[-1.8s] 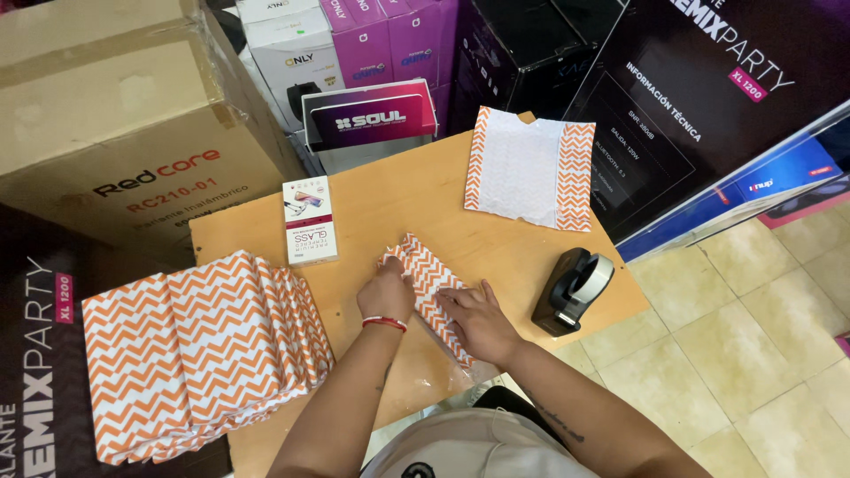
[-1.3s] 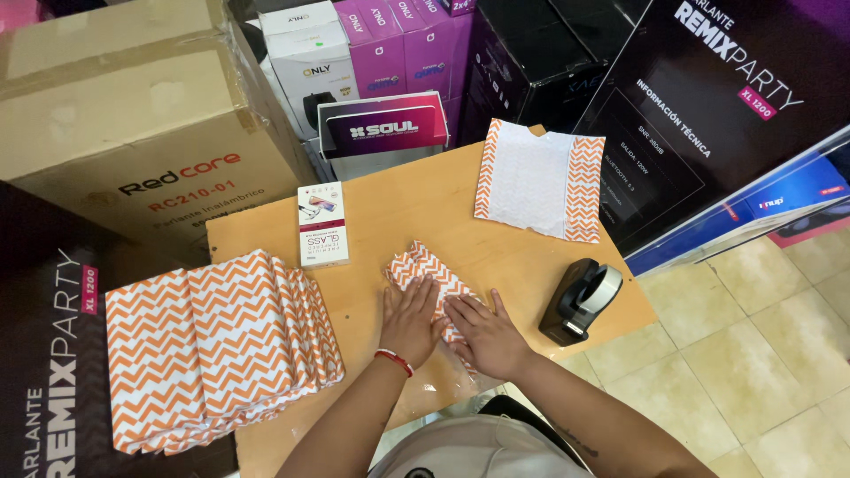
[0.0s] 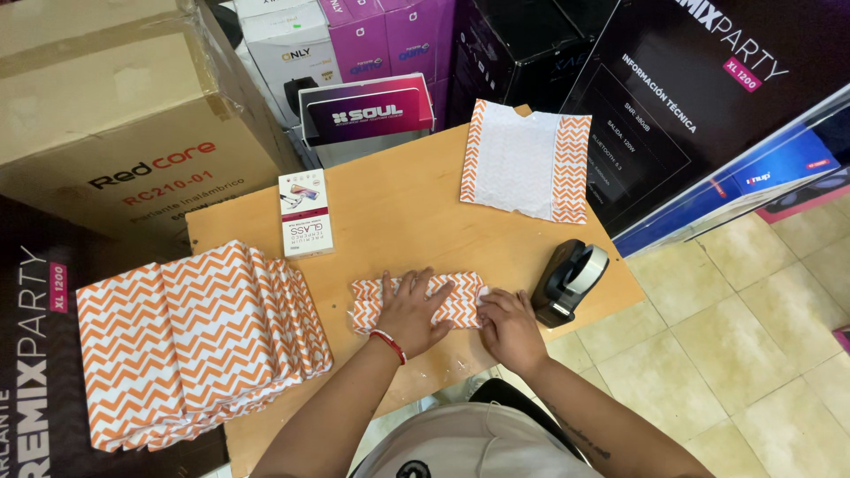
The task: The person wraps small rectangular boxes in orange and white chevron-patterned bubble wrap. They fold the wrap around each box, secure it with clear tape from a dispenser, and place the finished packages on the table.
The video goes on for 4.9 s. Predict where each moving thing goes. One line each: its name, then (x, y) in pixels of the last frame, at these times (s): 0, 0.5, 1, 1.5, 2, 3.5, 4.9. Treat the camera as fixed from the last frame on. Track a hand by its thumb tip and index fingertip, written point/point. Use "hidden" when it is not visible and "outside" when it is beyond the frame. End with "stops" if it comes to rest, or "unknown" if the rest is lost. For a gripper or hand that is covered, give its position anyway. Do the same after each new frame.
small box wrapped in orange chevron wrap: (417, 301) (410, 305) (399, 314) stops
right hand: (484, 326)/(481, 321) (477, 309)/(478, 281) (467, 292)/(461, 283) (469, 297)/(465, 288) (455, 327)/(456, 321) (463, 333)/(464, 326) (456, 328)/(461, 319)

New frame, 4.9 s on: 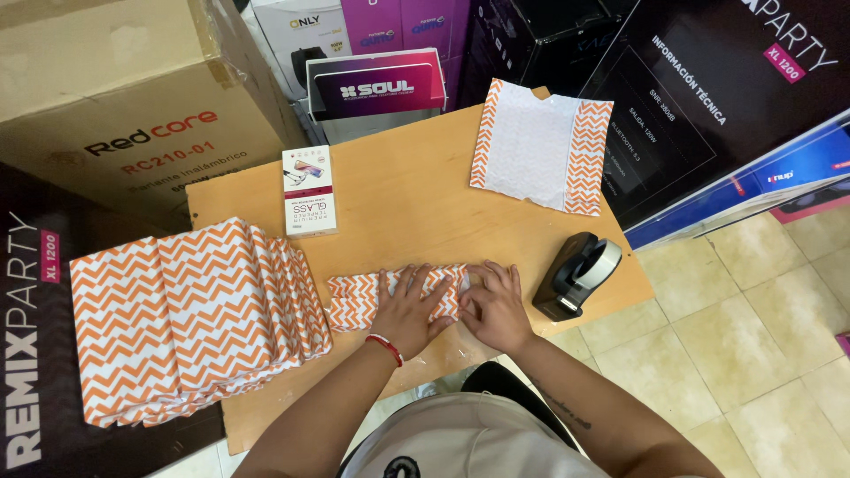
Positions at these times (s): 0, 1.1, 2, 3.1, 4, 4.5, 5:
right hand: (460, 315)/(465, 307) (461, 284)/(458, 278) (464, 288)/(457, 277) (469, 287)/(477, 282) (466, 280)/(465, 277) (467, 277)/(471, 275) (473, 301)/(475, 296)

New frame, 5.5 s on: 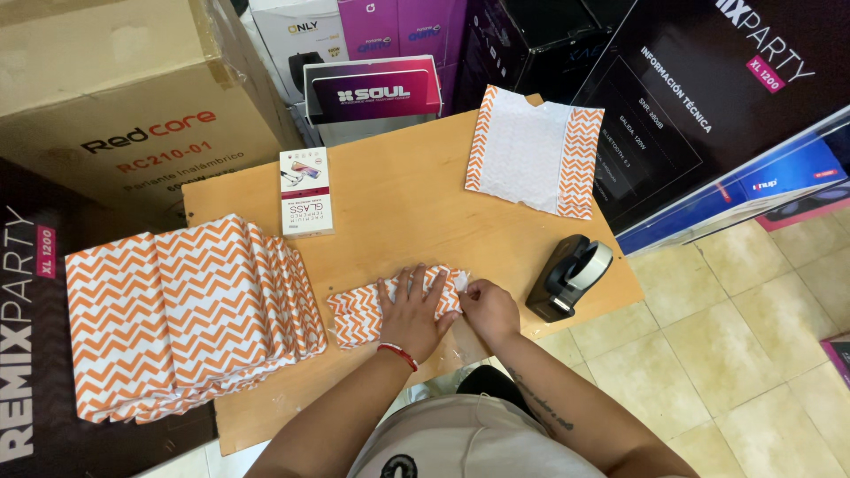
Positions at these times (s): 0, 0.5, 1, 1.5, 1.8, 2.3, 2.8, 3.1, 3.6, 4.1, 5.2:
left hand: (456, 314)/(443, 278) (456, 315)/(443, 278) (457, 314)/(444, 276) (454, 312)/(440, 276) (438, 298)/(433, 270) (438, 298)/(433, 270) (446, 283)/(445, 280) (418, 253)/(421, 250) (441, 284)/(426, 235) (436, 291)/(454, 248) (435, 284)/(456, 241)
right hand: (460, 298)/(468, 299) (464, 291)/(469, 291) (462, 291)/(460, 288) (453, 293)/(456, 288) (452, 292)/(457, 279) (450, 295)/(446, 285) (451, 294)/(456, 276) (450, 295)/(451, 280) (451, 293)/(452, 276) (463, 315)/(460, 278) (559, 317)/(551, 322)

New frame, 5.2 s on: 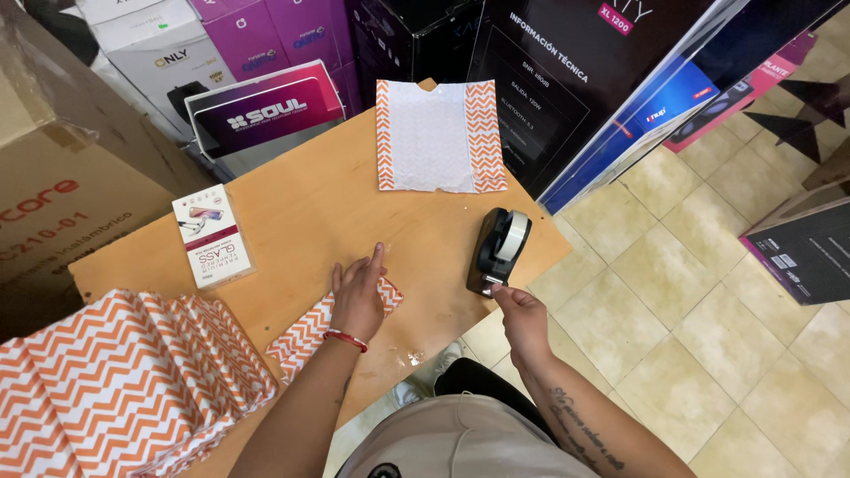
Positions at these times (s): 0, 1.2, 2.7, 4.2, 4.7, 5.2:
small box wrapped in orange chevron wrap: (335, 325) (330, 331) (343, 325) (332, 329) (340, 317) (338, 308)
left hand: (372, 294)/(379, 246) (380, 289)/(370, 242) (379, 277)/(387, 246) (381, 284)/(384, 237) (400, 292)/(392, 252) (375, 274)/(374, 283)
right hand: (497, 292)/(492, 298) (393, 297)/(406, 264) (391, 301)/(390, 295) (391, 302)/(389, 293) (407, 307)/(409, 301) (410, 299)/(405, 288)

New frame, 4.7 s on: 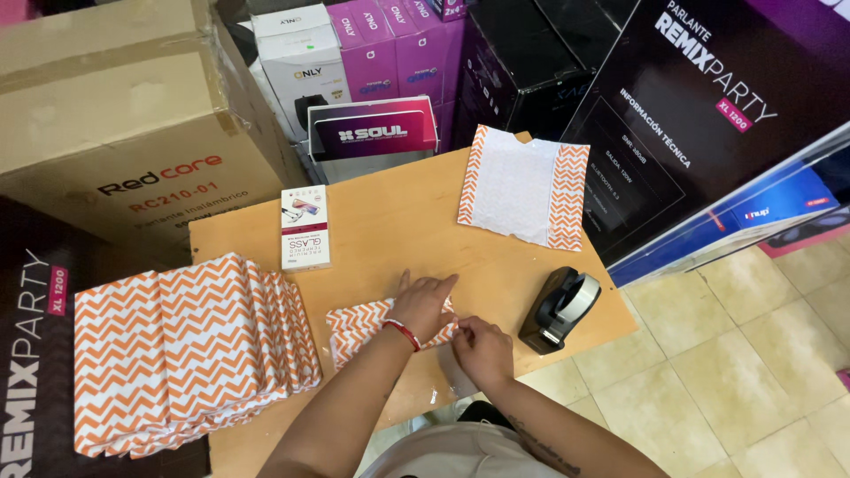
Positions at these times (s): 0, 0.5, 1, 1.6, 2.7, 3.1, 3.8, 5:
small box wrapped in orange chevron wrap: (392, 328) (393, 319) (384, 316) (408, 313) (410, 329) (395, 330) stops
left hand: (454, 320)/(455, 281) (436, 297)/(433, 305) (365, 334)/(373, 340) (360, 346)/(367, 333) (356, 303)/(358, 295) (403, 308)/(392, 286) (427, 316)/(419, 304) (408, 309)/(401, 263)
right hand: (456, 337)/(458, 332) (461, 330)/(458, 318) (423, 349)/(412, 306) (424, 337)/(417, 301) (429, 353)/(426, 322) (426, 362)/(412, 347) (443, 322)/(437, 320) (444, 311)/(433, 297)

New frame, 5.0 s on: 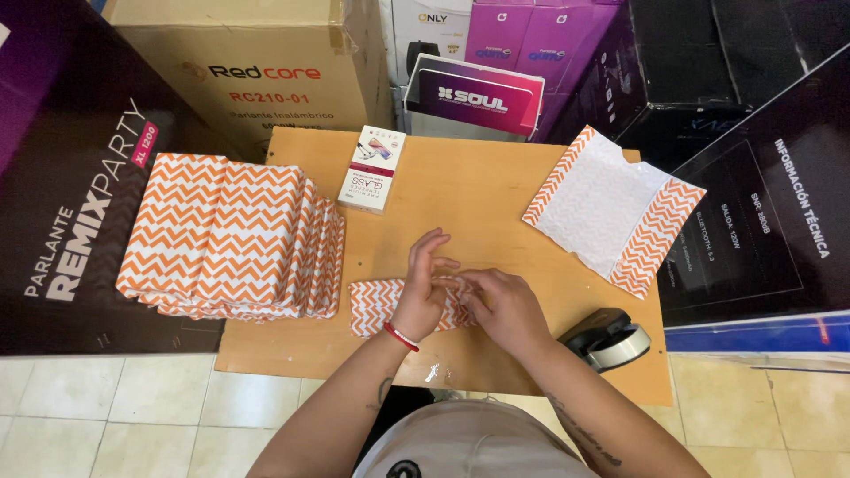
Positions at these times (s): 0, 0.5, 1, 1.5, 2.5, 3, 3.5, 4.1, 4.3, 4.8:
left hand: (437, 286)/(447, 239) (448, 295)/(459, 254) (450, 295)/(463, 270) (447, 301)/(460, 280) (449, 335)/(449, 278) (451, 335)/(451, 284) (446, 335)/(446, 287) (438, 344)/(439, 295) (441, 340)/(440, 294) (449, 338)/(437, 294)
right hand: (472, 303)/(466, 285) (576, 279)/(573, 275) (594, 281)/(598, 275) (616, 280)/(619, 278) (453, 295)/(456, 296) (463, 287)/(459, 275) (467, 286)/(458, 276) (458, 282)/(452, 276) (463, 275)/(459, 270) (455, 284)/(458, 281)

